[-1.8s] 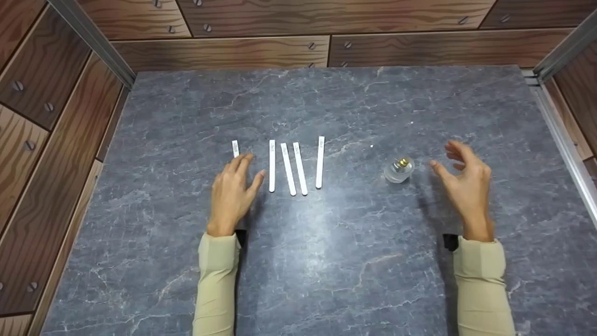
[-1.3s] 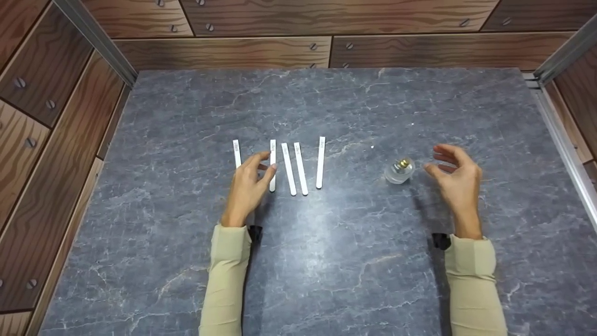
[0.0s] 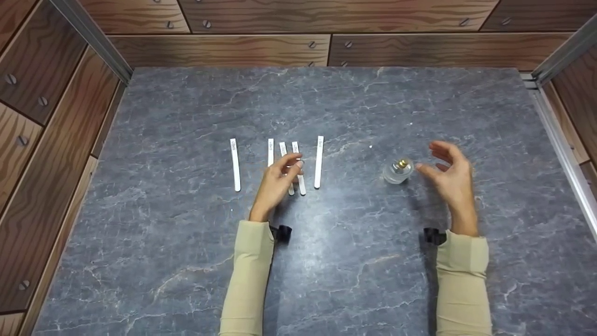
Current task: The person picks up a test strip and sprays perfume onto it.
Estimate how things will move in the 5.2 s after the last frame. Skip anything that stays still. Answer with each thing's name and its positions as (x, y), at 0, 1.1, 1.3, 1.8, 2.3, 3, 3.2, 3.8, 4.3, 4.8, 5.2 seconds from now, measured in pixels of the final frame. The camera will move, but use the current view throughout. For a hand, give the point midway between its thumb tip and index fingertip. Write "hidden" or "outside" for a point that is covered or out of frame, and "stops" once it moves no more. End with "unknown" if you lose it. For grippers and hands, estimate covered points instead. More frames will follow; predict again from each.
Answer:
white paper test strip: (319, 162) (319, 162) (319, 162) (319, 162) (319, 158) (326, 163) (328, 163) (332, 164) (340, 158) (323, 155) (323, 157)
white paper test strip: (298, 168) (299, 168) (298, 167) (295, 165) (290, 168) (287, 172) stops
left hand: (310, 165) (317, 169) (317, 170) (324, 173) (322, 175) (321, 176) (322, 177) (325, 178) (333, 175) stops
right hand: (429, 159) (421, 161) (420, 160) (421, 158) (419, 159) (420, 160) (418, 161) (416, 160) (420, 162) (416, 163) (413, 164)

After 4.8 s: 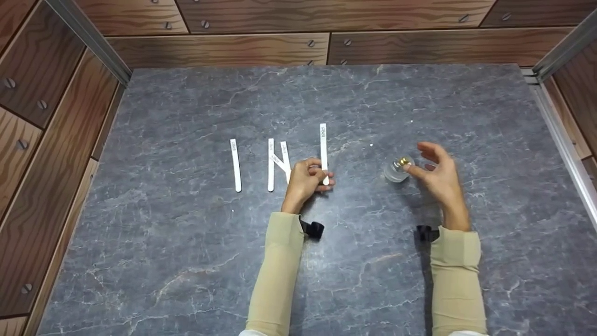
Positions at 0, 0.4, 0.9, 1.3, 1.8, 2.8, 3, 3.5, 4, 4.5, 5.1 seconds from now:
glass perfume bottle with gold nozzle: (397, 170) (397, 170) (397, 170) (397, 170) (402, 168) (398, 170) (398, 167) (408, 164) stops
right hand: (417, 161) (415, 162) (412, 164) (409, 165) (404, 168) (401, 168) (403, 166) (408, 159) (405, 161) stops

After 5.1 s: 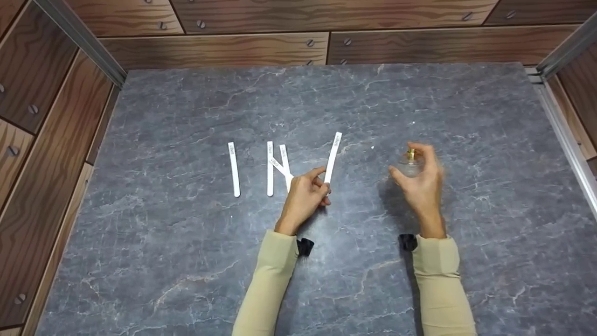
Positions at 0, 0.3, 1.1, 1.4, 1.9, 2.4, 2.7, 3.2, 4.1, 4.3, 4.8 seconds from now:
white paper test strip: (331, 162) (333, 163) (347, 167) (346, 167) (346, 166) (345, 166) (346, 166) (346, 166) (345, 166) (345, 165) (347, 155)
left hand: (336, 180) (337, 180) (348, 185) (349, 184) (349, 184) (349, 184) (348, 183) (348, 184) (348, 183) (347, 182) (350, 174)

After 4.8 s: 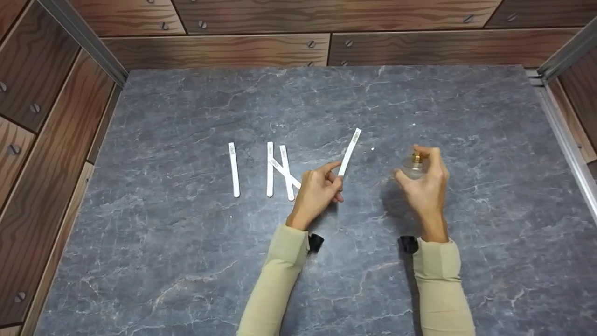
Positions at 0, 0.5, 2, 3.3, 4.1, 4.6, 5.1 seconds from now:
white paper test strip: (347, 157) (356, 143) (362, 115) (368, 117) stops
left hand: (350, 175) (359, 161) (367, 143) (351, 144) (330, 160) (319, 166) (313, 178)

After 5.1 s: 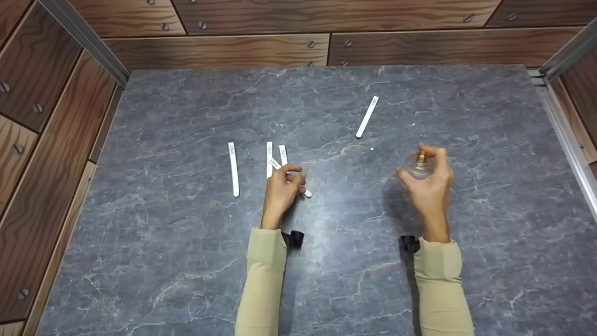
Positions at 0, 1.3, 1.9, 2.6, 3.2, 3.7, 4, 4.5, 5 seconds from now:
white paper test strip: (290, 178) (290, 169) (286, 174) (287, 174) (284, 170) (294, 172) (293, 175) (303, 163) (321, 160)
left hand: (312, 177) (301, 167) (277, 168) (283, 180) (282, 183) (290, 185) (295, 185) (310, 182) (326, 180)

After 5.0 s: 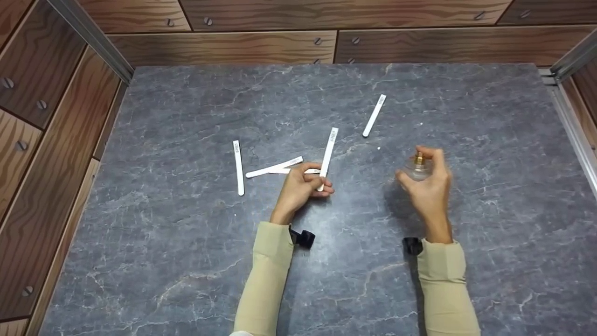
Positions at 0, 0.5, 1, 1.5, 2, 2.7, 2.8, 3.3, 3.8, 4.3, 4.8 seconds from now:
white paper test strip: (327, 160) (340, 163) (341, 160) (346, 162) stops
left hand: (333, 179) (343, 181) (346, 178) (350, 179) stops

